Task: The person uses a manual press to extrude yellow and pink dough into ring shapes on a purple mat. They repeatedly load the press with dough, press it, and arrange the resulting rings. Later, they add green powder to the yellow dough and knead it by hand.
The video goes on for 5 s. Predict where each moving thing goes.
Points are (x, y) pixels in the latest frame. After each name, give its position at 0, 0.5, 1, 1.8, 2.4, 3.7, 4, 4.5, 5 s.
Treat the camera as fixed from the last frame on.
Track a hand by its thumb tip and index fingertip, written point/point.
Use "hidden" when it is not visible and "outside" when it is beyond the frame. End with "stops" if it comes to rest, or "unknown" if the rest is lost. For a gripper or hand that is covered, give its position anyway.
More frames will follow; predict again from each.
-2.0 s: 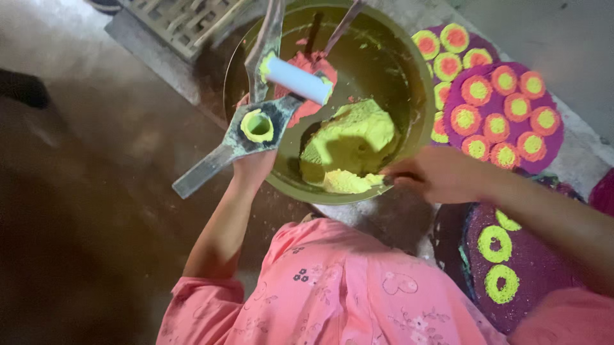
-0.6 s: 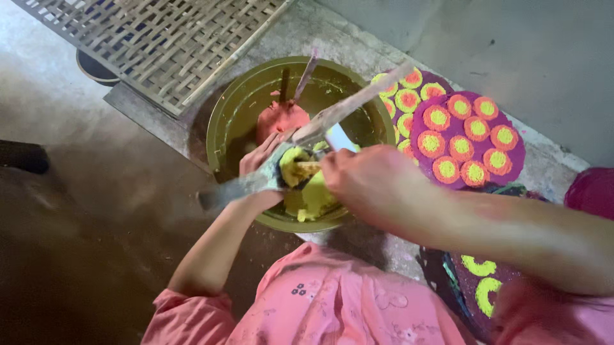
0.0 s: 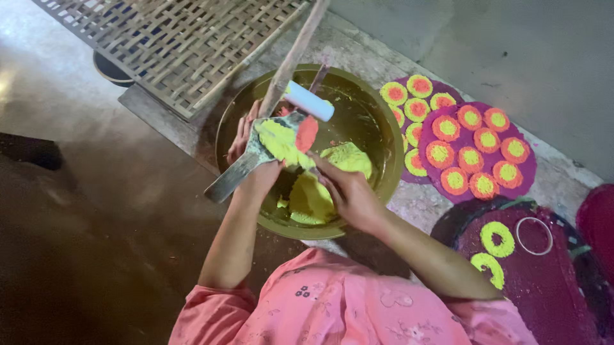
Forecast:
wooden dough press with brass barrel: (273, 129) (263, 116) (345, 163) (327, 197) (365, 168) outside outside outside (539, 295)
flat spatula for yellow dough: (302, 161) (310, 165) hidden hidden hidden (331, 195) stops
white guide ring: (533, 236) (533, 236) (533, 236) (533, 236) (533, 236) (533, 236) (515, 230) (489, 245) (489, 245)
black basket tray lined with purple mat: (523, 273) (523, 273) (523, 273) (523, 273) (523, 273) (523, 281) (510, 281) (525, 264) (538, 260)
left hand: (284, 152)/(271, 120) (270, 123)/(248, 92) (324, 215)/(341, 194) (330, 212)/(338, 197) (343, 113)/(318, 101) (498, 193)/(499, 181) (480, 202)/(491, 197) (451, 261)/(459, 239) (513, 225)/(519, 209)
right hand: (317, 179)/(307, 149) (328, 182)/(318, 159) (401, 129)/(368, 87) (375, 236)/(390, 187) (386, 227)/(384, 189) outside/(610, 342) outside outside/(606, 344) outside/(513, 317)

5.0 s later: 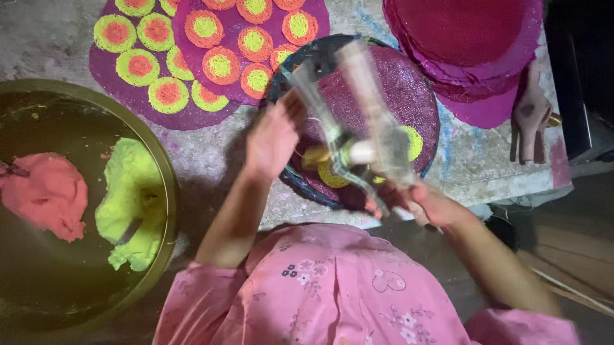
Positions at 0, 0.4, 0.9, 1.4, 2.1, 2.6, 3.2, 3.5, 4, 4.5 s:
wooden dough press with brass barrel: (369, 149) (356, 137) (316, 120) (325, 105) (402, 122) (477, 136) (414, 150) (383, 125) (382, 113) (370, 121)
white guide ring: (309, 136) (309, 136) (309, 136) (309, 136) (309, 136) (336, 125) (355, 136) stops
left hand: (292, 118)/(302, 82) (269, 100)/(276, 69) (217, 71)/(234, 68) (239, 55)/(257, 58) (306, 135)/(292, 89) (331, 152)/(337, 94) (338, 77)/(385, 69) (302, 49)/(326, 63) (309, 51)/(323, 66) (297, 59)/(312, 75)
right hand: (418, 193)/(369, 178) (404, 148)/(378, 172) (352, 133)/(355, 166) (358, 123)/(368, 145) (456, 147)/(407, 153) (521, 178)/(446, 170) (447, 176)/(415, 194) (420, 136)/(416, 176) (412, 126)/(421, 154) (397, 129)/(402, 160)

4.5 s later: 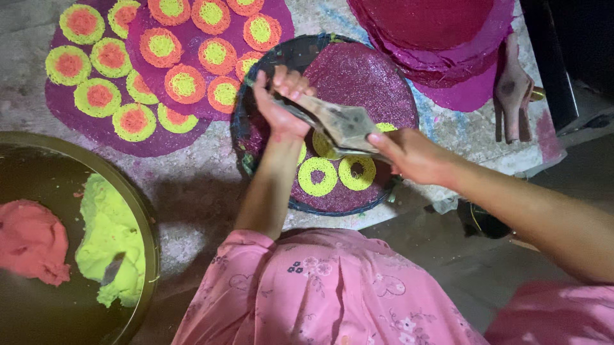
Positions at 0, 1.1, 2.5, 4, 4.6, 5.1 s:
wooden dough press with brass barrel: (343, 127) (487, 114) (305, 75) (504, 124) (324, 306) outside
white guide ring: (328, 141) (301, 108) (302, 112) (355, 103) (361, 117) (361, 117)
left hand: (260, 69)/(278, 85) (308, 130)/(286, 70) (202, 33)/(235, 50) (346, 127)/(355, 65) (310, 316)/(322, 273) outside
right hand: (370, 134)/(382, 161) (516, 162)/(455, 157) (334, 84)/(345, 90) (517, 173)/(466, 168) (383, 317)/(399, 266) outside

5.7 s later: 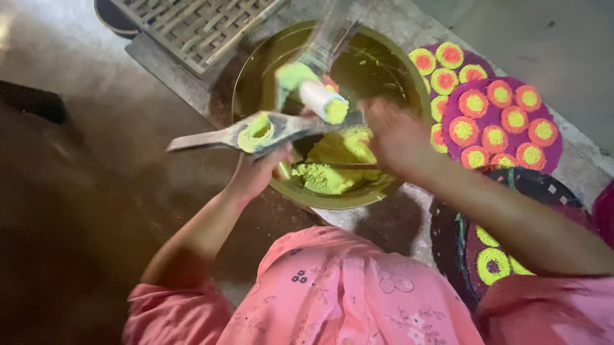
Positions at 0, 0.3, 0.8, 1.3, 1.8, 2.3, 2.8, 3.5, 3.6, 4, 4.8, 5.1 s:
wooden dough press with brass barrel: (278, 120) (269, 129) (270, 127) (253, 115) (326, 129) (319, 130) (301, 126) (289, 88) (286, 83) (268, 65) (359, 192) (361, 212)
flat spatula for yellow dough: (350, 167) (317, 152) (332, 152) (352, 152) (365, 135) (351, 137) (348, 134) (330, 129) (334, 134) (326, 145) (340, 161) (345, 167)
left hand: (294, 143)/(293, 132) (283, 131)/(261, 102) (287, 133)/(269, 107) (268, 118)/(237, 91) (327, 141)/(325, 101) (318, 147)/(314, 104) (312, 142)/(310, 124) (303, 124)/(290, 79) (309, 111)/(290, 65) (287, 84)/(243, 52) (348, 207)/(352, 159) (360, 230)/(379, 200)
right hand: (357, 140)/(358, 97) (338, 163)/(338, 162) (348, 173)/(351, 174) (374, 159)/(365, 150) (388, 147)/(387, 137) (396, 151)/(385, 137) (416, 150)/(395, 131) (351, 153)/(342, 122) (365, 152)/(352, 124) (351, 166)/(336, 144) (414, 225)/(395, 201) (416, 249)/(424, 198)

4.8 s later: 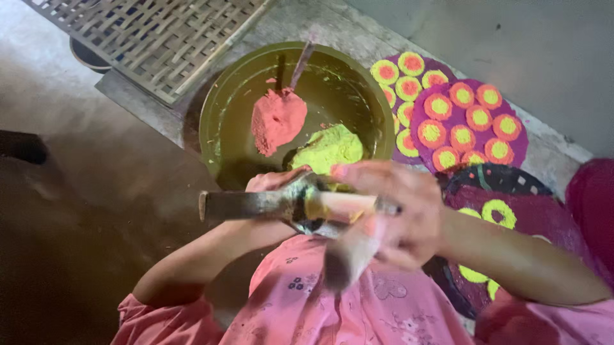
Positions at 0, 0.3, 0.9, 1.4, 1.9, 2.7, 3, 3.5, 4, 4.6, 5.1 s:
wooden dough press with brass barrel: (321, 206) (326, 225) (540, 291) outside (562, 306) (552, 274) (535, 270) (546, 261) (548, 290) outside outside
white guide ring: (539, 241) (539, 241) (539, 241) (508, 258) (503, 268) (503, 268) (503, 268) (503, 268) (503, 268) (505, 270) (541, 284)
black basket tray lined with purple mat: (504, 230) (504, 230) (504, 230) (483, 233) (494, 239) stops
left hand: (317, 221)/(317, 174) (334, 242)/(349, 210) (442, 230)/(428, 189) (427, 201)/(434, 172) (556, 188)/(580, 190) (516, 189)/(531, 195) (498, 185)/(510, 193) (521, 178)/(529, 186) (517, 208)/(537, 223) (470, 279)/(527, 253) (506, 292)/(564, 267)
right hand: (371, 234)/(344, 213) (376, 257)/(375, 206) outside/(518, 302) outside outside/(540, 329) (593, 318)/(541, 337) (572, 306)/(528, 332) (572, 297)/(545, 321) (596, 339)/outside outside outside

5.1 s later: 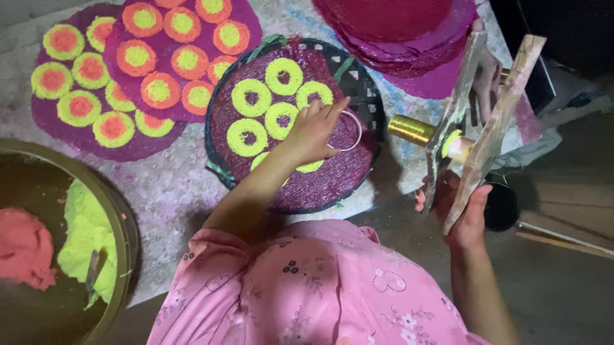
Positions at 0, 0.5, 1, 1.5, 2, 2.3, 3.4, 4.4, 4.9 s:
wooden dough press with brass barrel: (460, 146) (372, 141) (345, 119) (340, 107) (427, 120) (469, 145) (306, 259) outside outside
flat spatula for yellow dough: (93, 270) (93, 270) (93, 270) (93, 270) (93, 270) (93, 270) (93, 270) (89, 285) (87, 292)
white guide ring: (342, 130) (339, 134) (339, 134) (339, 134) (339, 134) (342, 132) (340, 173) (340, 173) hidden
left hand: (337, 155)/(345, 97) (286, 60)/(330, 58) (271, 67)/(286, 79) (270, 50)/(283, 63) (346, 131)/(333, 92) (338, 157)/(346, 96) (312, 254)/(320, 229) outside (15, 332)/outside
right hand: (494, 191)/(437, 181) (412, 147)/(391, 170) (379, 125)/(392, 161) (370, 119)/(383, 139) (463, 146)/(443, 169) (499, 185)/(448, 176) (365, 275)/(366, 231) outside (127, 260)/(108, 251)

